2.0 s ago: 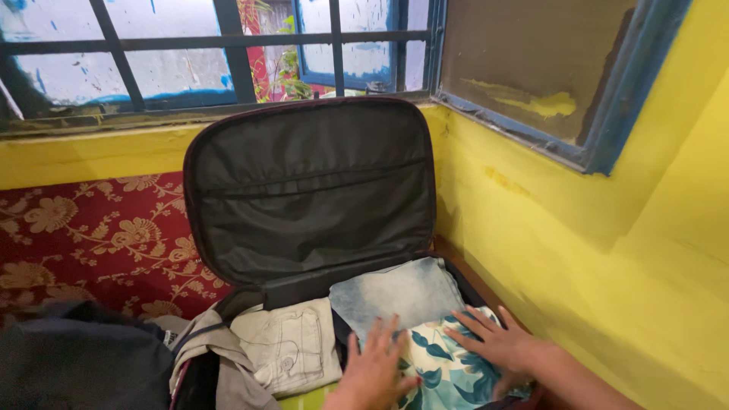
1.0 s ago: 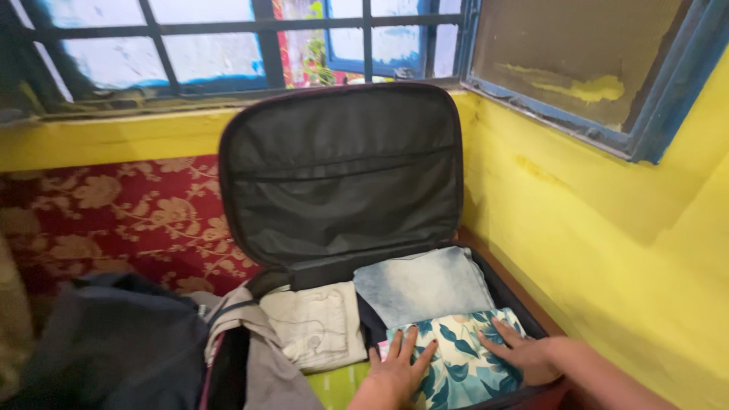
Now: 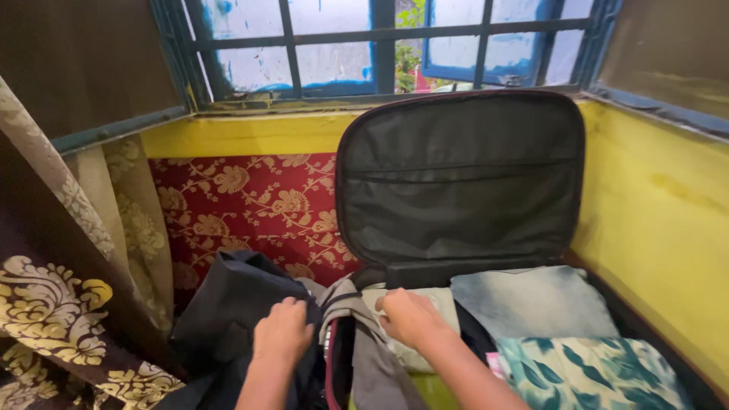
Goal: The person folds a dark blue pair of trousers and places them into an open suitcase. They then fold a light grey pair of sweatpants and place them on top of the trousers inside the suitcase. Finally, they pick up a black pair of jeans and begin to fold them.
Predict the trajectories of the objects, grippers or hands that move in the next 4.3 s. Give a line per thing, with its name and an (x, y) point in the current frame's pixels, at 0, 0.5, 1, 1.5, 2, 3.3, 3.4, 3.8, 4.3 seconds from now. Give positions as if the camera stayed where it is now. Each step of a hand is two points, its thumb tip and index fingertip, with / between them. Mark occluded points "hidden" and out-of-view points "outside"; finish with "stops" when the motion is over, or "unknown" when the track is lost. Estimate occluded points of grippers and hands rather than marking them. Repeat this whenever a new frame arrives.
dark blue trousers: hidden hidden (288, 384) (288, 384) (309, 386) (330, 262) (350, 260) (424, 243) (376, 248)
black jeans with white label: (237, 313) (239, 311) (180, 331) (209, 331) (182, 324) stops
light grey sweatpants: (359, 325) (334, 301) (324, 312) (311, 317) (305, 301) outside stops
left hand: (310, 327)/(303, 306) (276, 319)/(287, 298) (134, 384)/(134, 392) (210, 346)/(211, 332) (306, 390)/(294, 374) (333, 211)/(332, 189) (341, 277)/(326, 238) (326, 353)/(320, 341) (408, 209)/(408, 195)
right hand: (383, 320)/(378, 308) (362, 332)/(342, 293) (365, 314)/(341, 283) (335, 304)/(314, 285) (308, 324)/(306, 307) (374, 228)/(372, 197) (390, 217)/(389, 197) (480, 195)/(484, 179) (393, 245)/(424, 189)

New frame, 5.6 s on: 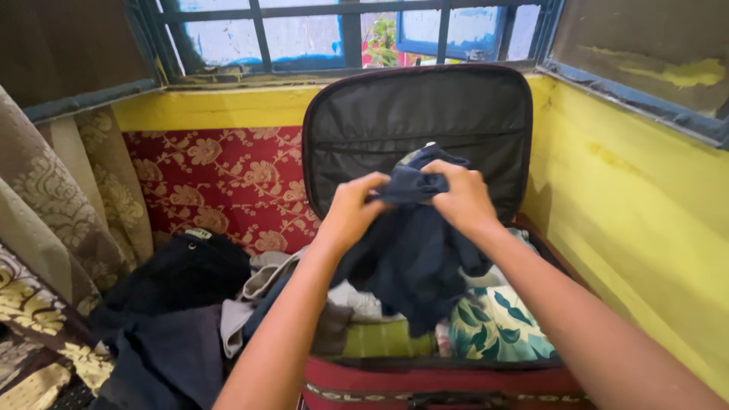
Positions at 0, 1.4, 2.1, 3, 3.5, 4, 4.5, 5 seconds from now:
dark blue trousers: (410, 251) (523, 264) (502, 273) (534, 262) (478, 153) outside outside outside
left hand: (392, 208)/(390, 183) (435, 255)/(428, 219) (467, 230)/(462, 228) (480, 211)/(460, 205) outside outside unknown
right hand: (428, 195)/(426, 167) (572, 208)/(597, 203) (500, 232)/(529, 198) (601, 157)/(616, 143) outside unknown

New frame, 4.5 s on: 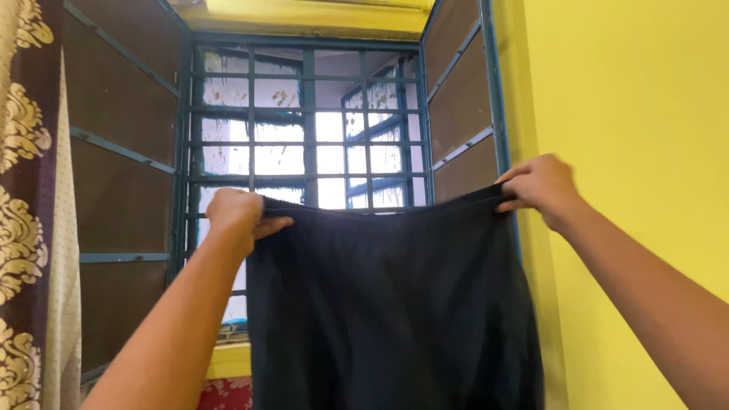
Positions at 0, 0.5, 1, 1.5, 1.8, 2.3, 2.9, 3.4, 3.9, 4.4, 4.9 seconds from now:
dark blue trousers: (393, 313) (391, 291) (388, 256) (405, 171) (412, 199) (418, 299) (410, 396) (440, 395) (472, 402) outside outside
left hand: (252, 199)/(259, 200) (260, 203)/(278, 197) (277, 163)/(280, 150) (230, 29)/(214, 23) (311, 95)/(307, 92) (394, 205)/(395, 205) (397, 292)/(389, 294) (417, 321)/(408, 295) (437, 407)/(421, 387) outside outside
right hand: (513, 182)/(505, 176) (528, 187)/(513, 185) (520, 187)/(502, 171) (568, 39)/(593, 16) (481, 98)/(480, 89) (416, 196)/(407, 192) (399, 322)/(405, 267) (415, 305)/(415, 286) (448, 281)/(448, 262) (465, 280)/(470, 263) (485, 268)/(493, 248)

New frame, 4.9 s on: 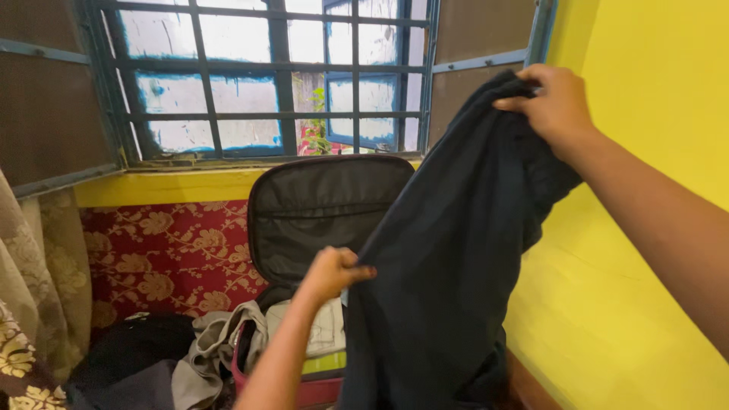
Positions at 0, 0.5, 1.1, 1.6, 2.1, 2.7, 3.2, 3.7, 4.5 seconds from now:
dark blue trousers: (444, 268) (334, 125) (357, 270) (377, 317) (362, 322) (368, 314) (368, 233) (389, 190) (417, 192)
left hand: (372, 272)/(357, 271) (241, 106)/(226, 99) (283, 249)/(282, 246) (331, 278)/(333, 271) (349, 285)/(353, 277) (345, 298)/(345, 303) (314, 209)/(308, 198) (322, 156)/(315, 152) (347, 202)/(354, 197)
right hand: (499, 106)/(514, 81) outside (455, 159)/(458, 133) (471, 266)/(478, 258) (349, 294)/(348, 280) (386, 262)/(383, 258) (401, 153)/(399, 153) (395, 93)/(396, 89) (399, 95)/(412, 78)

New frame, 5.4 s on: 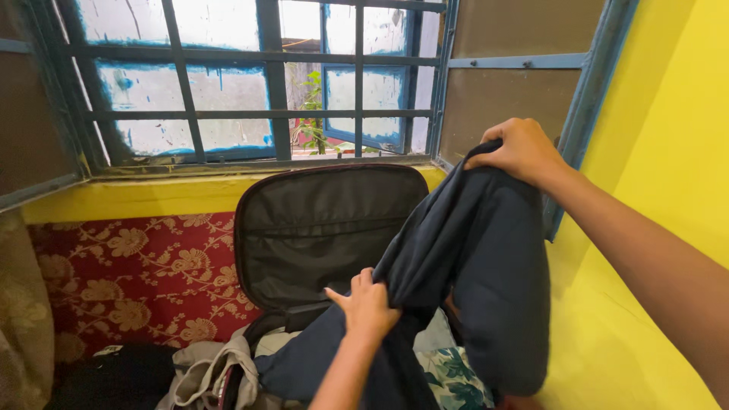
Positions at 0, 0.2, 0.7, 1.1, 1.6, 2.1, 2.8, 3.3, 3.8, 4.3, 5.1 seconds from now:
dark blue trousers: (456, 268) (458, 265) (443, 294) (455, 286) (425, 222) (363, 231) (255, 236) (255, 353) (256, 345) (290, 332) (334, 336)
left hand: (397, 312)/(381, 286) (399, 332)/(378, 299) (429, 329)/(376, 311) (374, 324)/(362, 315) (272, 208)/(269, 201) (193, 215)/(185, 202) (55, 272)/(69, 257) outside (298, 350)/(294, 338) (263, 324)/(268, 318) (343, 365)/(348, 352)
right hand: (469, 165)/(482, 152) (469, 164)/(480, 151) (450, 175)/(464, 162) (471, 175)/(483, 161) (505, 139)/(529, 131) (468, 138)/(482, 131) (352, 237)/(349, 225) (308, 363)/(305, 353) (303, 340)/(306, 326) (384, 323)/(374, 314) (508, 322)/(496, 305)

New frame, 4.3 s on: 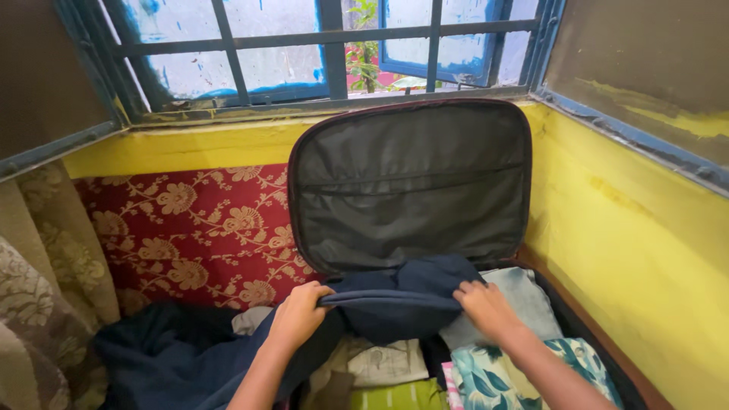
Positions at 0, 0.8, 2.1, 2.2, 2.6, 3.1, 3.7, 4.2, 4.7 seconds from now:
dark blue trousers: (359, 310) (408, 315) (401, 341) (397, 340) (402, 334) (391, 330) (392, 333) (393, 334) (386, 333)
left hand: (329, 302)/(334, 294) (423, 352)/(429, 337) (259, 341)/(240, 345) (238, 346)/(214, 361) (218, 373)/(198, 386) (131, 345)/(114, 341) (199, 340)/(184, 351) (201, 335)/(191, 352) (139, 385)/(140, 363)
right hand: (470, 304)/(457, 292) (651, 318)/(632, 293) (364, 392)/(358, 358) (365, 389)/(355, 361) (347, 391)/(326, 378) (340, 399)/(345, 392) (333, 394)/(323, 350) (335, 390)/(302, 374) (320, 403)/(302, 398)

